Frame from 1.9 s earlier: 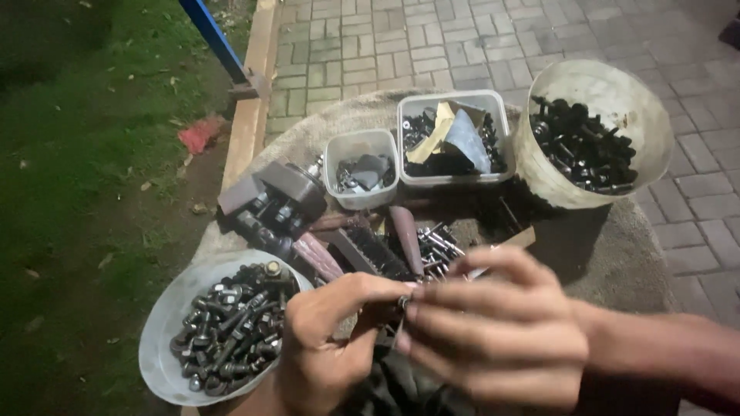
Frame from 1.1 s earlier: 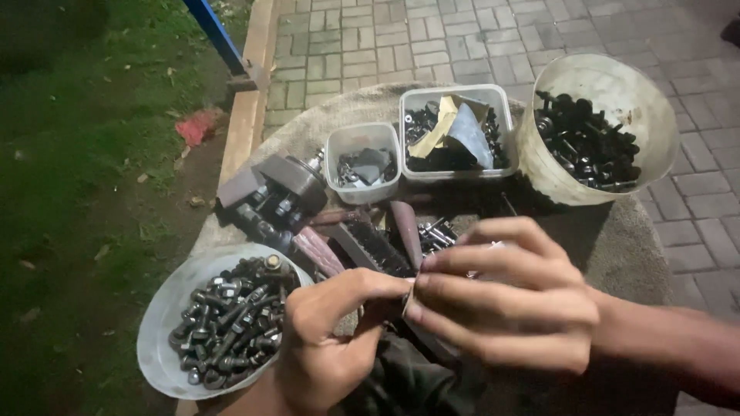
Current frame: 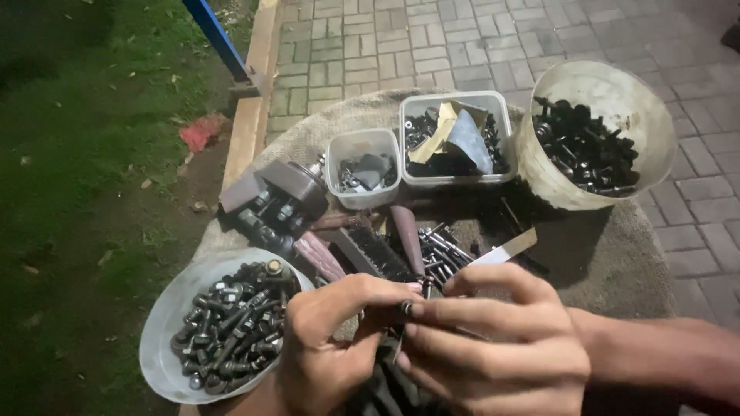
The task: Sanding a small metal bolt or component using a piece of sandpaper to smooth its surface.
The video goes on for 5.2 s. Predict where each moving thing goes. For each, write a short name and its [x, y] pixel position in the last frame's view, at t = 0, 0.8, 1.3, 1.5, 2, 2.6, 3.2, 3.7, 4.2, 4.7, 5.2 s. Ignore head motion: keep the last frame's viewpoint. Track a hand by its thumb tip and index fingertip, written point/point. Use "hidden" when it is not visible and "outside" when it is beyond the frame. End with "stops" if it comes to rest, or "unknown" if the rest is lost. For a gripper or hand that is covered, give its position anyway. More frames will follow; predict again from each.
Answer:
small metal bolt: [407, 309] [390, 287] [399, 278] [406, 279] [414, 291] hidden hidden hidden [453, 330] [415, 313] [444, 339]
small blue-grey sandpaper piece: [400, 342] [417, 200] hidden hidden hidden hidden hidden hidden hidden hidden hidden
left hand: [398, 323]/[416, 301] [380, 287]/[403, 287] [391, 288]/[395, 282] [400, 286]/[402, 284] [402, 293]/[404, 285] [388, 298]/[366, 292] [499, 266]/[494, 279] [472, 328]/[480, 335] [408, 336]/[452, 325] [432, 333]/[422, 320] [437, 338]/[451, 333]
right hand: [424, 347]/[402, 362] [429, 213]/[417, 196] [431, 229]/[417, 217] [428, 235]/[417, 219] [434, 244]/[430, 240] [448, 219]/[444, 216] [474, 177]/[467, 183] [479, 191]/[463, 197] [450, 234]/[443, 235] [447, 248]/[444, 248] [449, 251]/[445, 247]

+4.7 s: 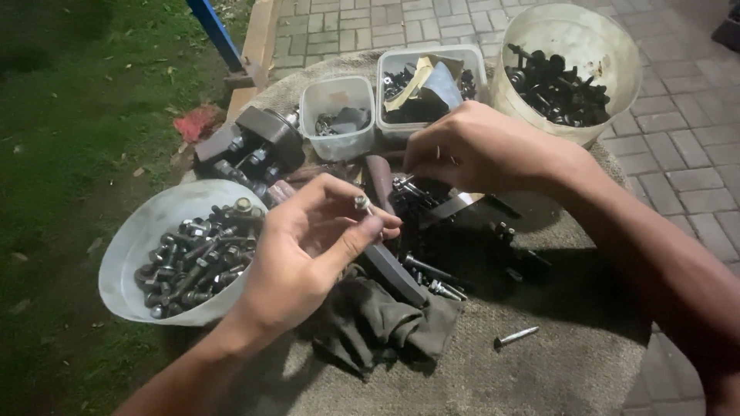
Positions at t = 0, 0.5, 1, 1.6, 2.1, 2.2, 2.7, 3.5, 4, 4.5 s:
small metal bolt: [367, 208] [393, 228] [394, 227] [392, 171] [376, 171] [378, 171] [392, 181] [362, 149] [363, 162] [366, 170]
small blue-grey sandpaper piece: hidden hidden hidden hidden [438, 180] [447, 173] [456, 188] stops
curled purple-brown sandpaper: [379, 178] [379, 178] [379, 178] [392, 180] [404, 182] [400, 162] [397, 150] [391, 129] [375, 193] [369, 215]
left hand: [382, 227]/[375, 218] [388, 232]/[398, 216] [393, 234]/[391, 223] [391, 189]/[386, 178] [371, 181]/[369, 171] [374, 185]/[368, 172] [388, 200]/[381, 177] [355, 151]/[358, 153] [335, 171]/[364, 154] [337, 177]/[368, 170]
right hand: [413, 176]/[411, 177] [415, 178]/[412, 177] [414, 179]/[411, 178] [417, 169]/[409, 163] [398, 193]/[402, 182] [402, 186]/[409, 165] [398, 163]/[410, 140] [402, 111]/[372, 77] [375, 168]/[358, 173] [362, 219]/[340, 217]

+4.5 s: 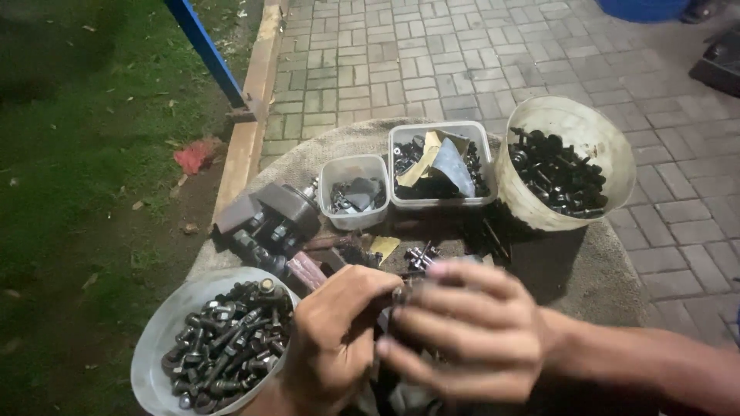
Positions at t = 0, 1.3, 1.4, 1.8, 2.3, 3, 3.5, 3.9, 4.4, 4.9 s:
curled purple-brown sandpaper: [397, 318] [397, 277] [383, 316] [389, 301] [412, 309] [394, 306] [391, 309] [393, 318] [392, 327] [408, 310]
left hand: [374, 300]/[402, 294] [393, 302]/[400, 299] [366, 305]/[395, 293] [367, 297]/[397, 290] [374, 291]/[397, 293] [368, 299]/[396, 292] [375, 293]/[393, 299] [375, 291]/[394, 300] [376, 294]/[391, 300] [382, 296]/[397, 301]
right hand: [405, 360]/[382, 351] [415, 308]/[397, 286] [419, 366]/[386, 340] [415, 315]/[389, 302] [403, 344]/[404, 304] [414, 344]/[393, 325] [413, 356]/[387, 340] [408, 355]/[390, 349] [416, 361]/[388, 353] [416, 319]/[409, 317]

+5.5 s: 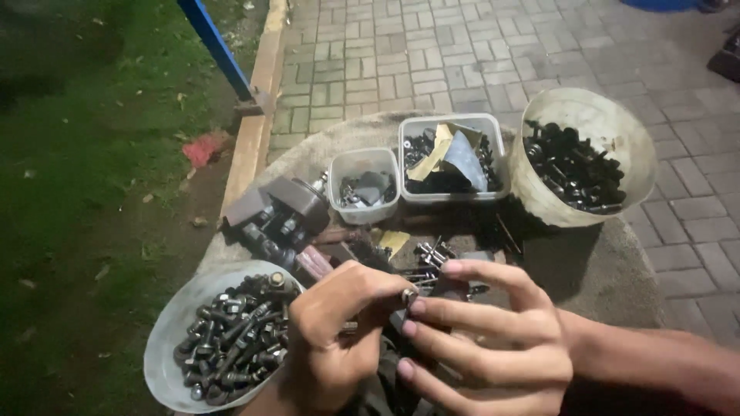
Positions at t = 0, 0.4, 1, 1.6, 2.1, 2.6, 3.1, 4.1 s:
small metal bolt: [409, 297] [409, 292] [411, 296] [407, 288] [408, 286] [410, 283] [405, 278] [408, 277]
curled purple-brown sandpaper: [400, 329] [414, 296] [400, 327] [421, 276] [415, 289] [446, 208] [427, 237] [425, 256]
left hand: [382, 298]/[408, 300] [393, 291]/[408, 292] [382, 293]/[415, 296] [397, 289]/[411, 285] [405, 293]/[411, 293] [409, 289]/[411, 283] [403, 287]/[405, 273] [402, 281]/[406, 275]
right hand: [421, 351]/[401, 366] [430, 314]/[412, 309] [430, 346]/[400, 366] [415, 313]/[415, 295] [420, 304]/[409, 287] [447, 221]/[459, 191] [429, 253]/[429, 234] [436, 255]/[409, 228]

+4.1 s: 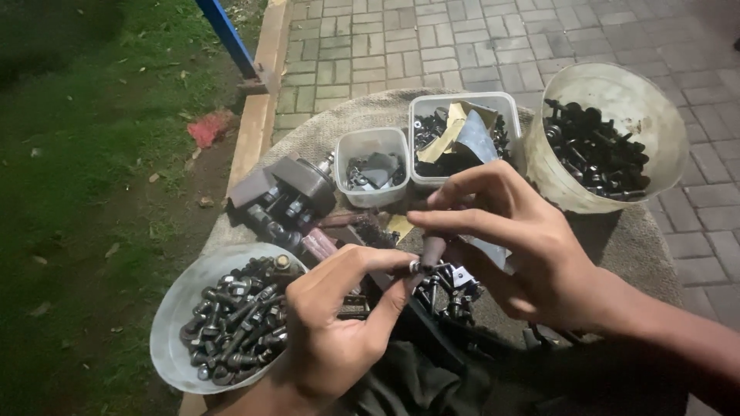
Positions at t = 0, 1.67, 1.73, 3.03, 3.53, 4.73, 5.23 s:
small metal bolt: [415, 267] [416, 274] [414, 277] hidden [411, 275] hidden [416, 283]
curled purple-brown sandpaper: [434, 245] [418, 306] [422, 298] [409, 304] [417, 301] [419, 308] [448, 221]
left hand: [408, 271]/[413, 265] [404, 276]/[415, 279] [402, 272]/[414, 277] [378, 277]/[410, 274] [390, 277]/[412, 277] [397, 278]/[413, 284] [402, 274]/[412, 283]
right hand: [445, 244]/[417, 215] [452, 297]/[422, 283] [448, 301]/[417, 291] [437, 290]/[424, 274] [440, 274]/[415, 271] [453, 276]/[426, 254] [476, 215]/[459, 206]

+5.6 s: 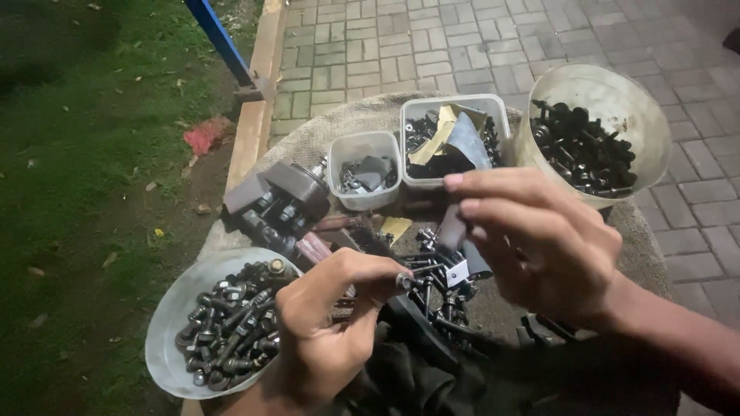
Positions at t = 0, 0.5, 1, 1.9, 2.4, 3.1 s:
curled purple-brown sandpaper: [452, 226] [414, 299] [413, 300] [409, 316] [408, 318] [434, 163]
left hand: [388, 276]/[404, 277] [396, 278]/[405, 279] [394, 284]/[405, 282] [380, 297]/[409, 284] [390, 292]/[408, 285] [405, 281]/[400, 276]
right hand: [470, 232]/[469, 212] [428, 304]/[422, 294] [422, 314]/[415, 311] [414, 315]/[419, 312] [426, 298]/[416, 304] [454, 170]/[446, 161]

